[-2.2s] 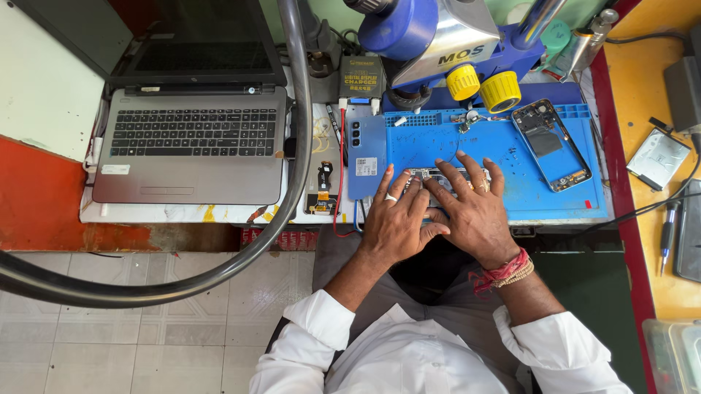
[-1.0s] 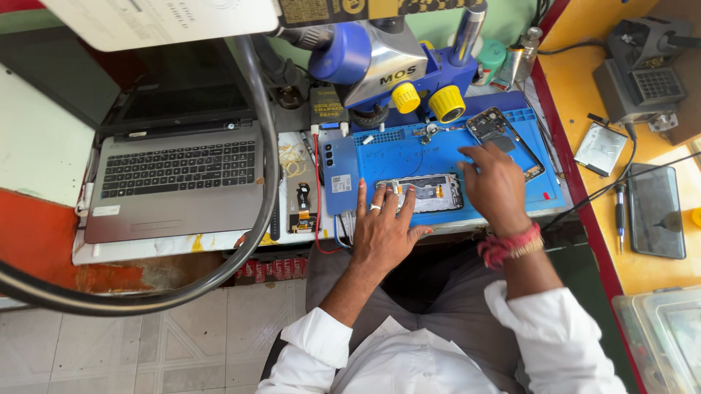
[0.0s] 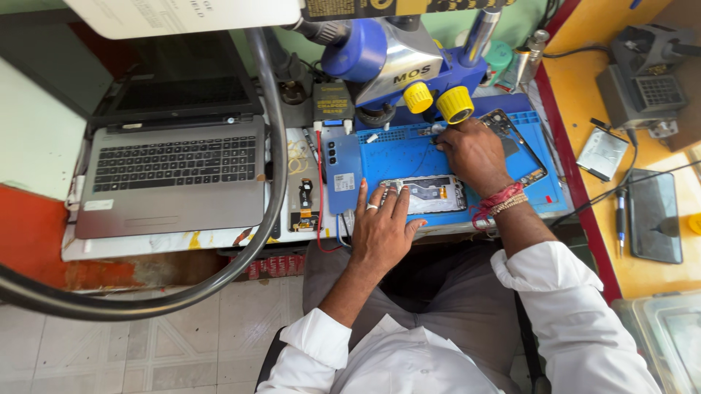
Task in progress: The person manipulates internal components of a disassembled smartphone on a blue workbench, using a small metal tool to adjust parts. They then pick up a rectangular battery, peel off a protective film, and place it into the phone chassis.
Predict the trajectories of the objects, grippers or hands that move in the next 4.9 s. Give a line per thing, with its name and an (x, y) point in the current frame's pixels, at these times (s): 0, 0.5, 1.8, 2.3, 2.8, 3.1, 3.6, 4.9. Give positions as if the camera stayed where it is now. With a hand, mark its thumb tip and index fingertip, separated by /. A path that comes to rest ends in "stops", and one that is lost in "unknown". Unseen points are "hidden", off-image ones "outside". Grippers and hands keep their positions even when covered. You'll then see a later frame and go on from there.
small circuit board with thin cable: (437, 140) (430, 139) (459, 168) (458, 171) (456, 174) stops
left hand: (425, 222)/(405, 188) (412, 210)/(399, 184) stops
right hand: (440, 147)/(440, 140) (433, 145)/(436, 139) (462, 169)/(460, 158) (462, 172)/(459, 163) (463, 173)/(459, 165) (460, 173)/(460, 164) (462, 171)/(460, 164) (453, 174)/(458, 168)

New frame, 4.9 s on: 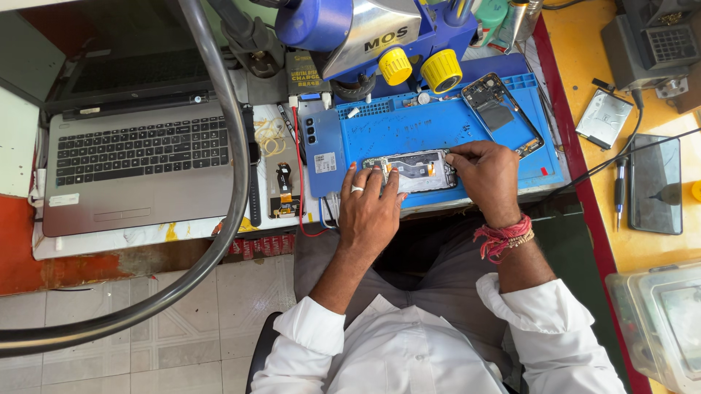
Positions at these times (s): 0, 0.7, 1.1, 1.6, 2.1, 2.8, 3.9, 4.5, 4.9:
opened smartphone chassis with silver interior: (410, 173) (417, 171) (425, 170) (422, 175) (421, 176) (423, 174) (413, 173) stops
left hand: (406, 197)/(394, 172) (415, 178)/(406, 156) (446, 162)/(458, 138) (443, 160)/(459, 152) (445, 164)/(459, 153) (450, 167)/(461, 154) (445, 191)/(451, 186) (461, 196)/(457, 176) (470, 205)/(458, 179)
right hand: (449, 155)/(455, 148) (458, 170)/(466, 166) (465, 168)/(471, 165) (463, 167)/(470, 165) (461, 168)/(468, 165) (457, 174)/(470, 160) (466, 183)/(458, 171) (477, 177)/(466, 169) (462, 173)/(453, 166)

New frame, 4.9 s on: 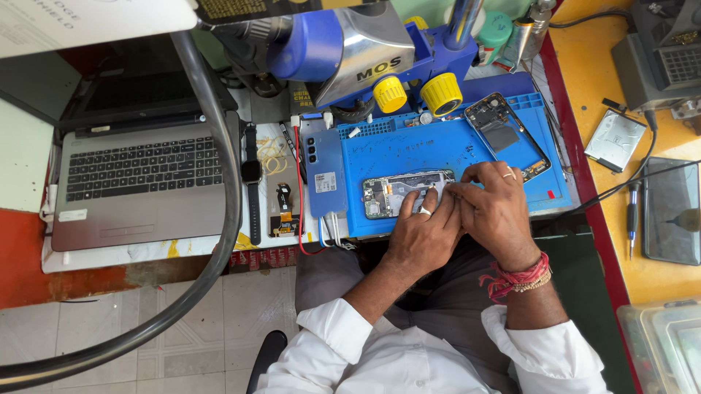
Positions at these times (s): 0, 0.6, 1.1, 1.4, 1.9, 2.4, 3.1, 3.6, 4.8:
left hand: (468, 226)/(457, 198) (470, 227)/(456, 200) (470, 226)/(458, 202) (468, 227)/(456, 204) (469, 230)/(457, 198) (458, 230)/(449, 200) (412, 213)/(423, 180) (427, 221)/(433, 178) (424, 222)/(437, 173)
right hand: (460, 194)/(450, 186) (457, 193)/(448, 178) (456, 191)/(447, 174) (457, 191)/(447, 177) (466, 184)/(455, 176) (463, 184)/(453, 174) (446, 201)/(453, 178) (447, 197)/(451, 173) (467, 190)/(448, 172)

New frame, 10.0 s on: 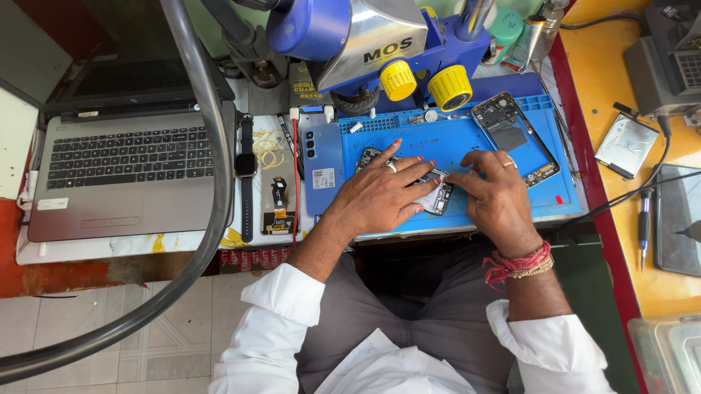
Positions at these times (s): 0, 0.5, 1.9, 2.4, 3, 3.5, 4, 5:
right hand: (472, 181)/(447, 176) (467, 186)/(446, 179) (462, 188)/(451, 175) (461, 188)/(451, 179) (459, 186)/(453, 175) (464, 198)/(448, 179) (464, 199)/(448, 174) (450, 197)/(450, 169)

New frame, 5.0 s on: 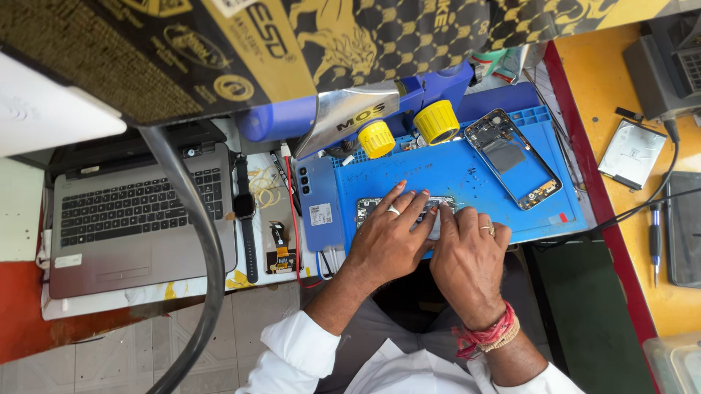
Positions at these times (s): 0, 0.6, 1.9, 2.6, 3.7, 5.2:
opened smartphone chassis with silver interior: (406, 218) (404, 220) (405, 225) (395, 226) (399, 226) (387, 226)
left hand: (431, 240)/(433, 209) (428, 236)/(432, 211) (436, 252)/(422, 210) (395, 247)/(386, 195) (378, 219)/(377, 201) (377, 224)/(377, 215)
right hand: (446, 231)/(445, 202) (438, 232)/(444, 206) (453, 210)/(449, 195) (419, 210)/(409, 200) (413, 206)/(413, 196) (388, 204)/(391, 202)

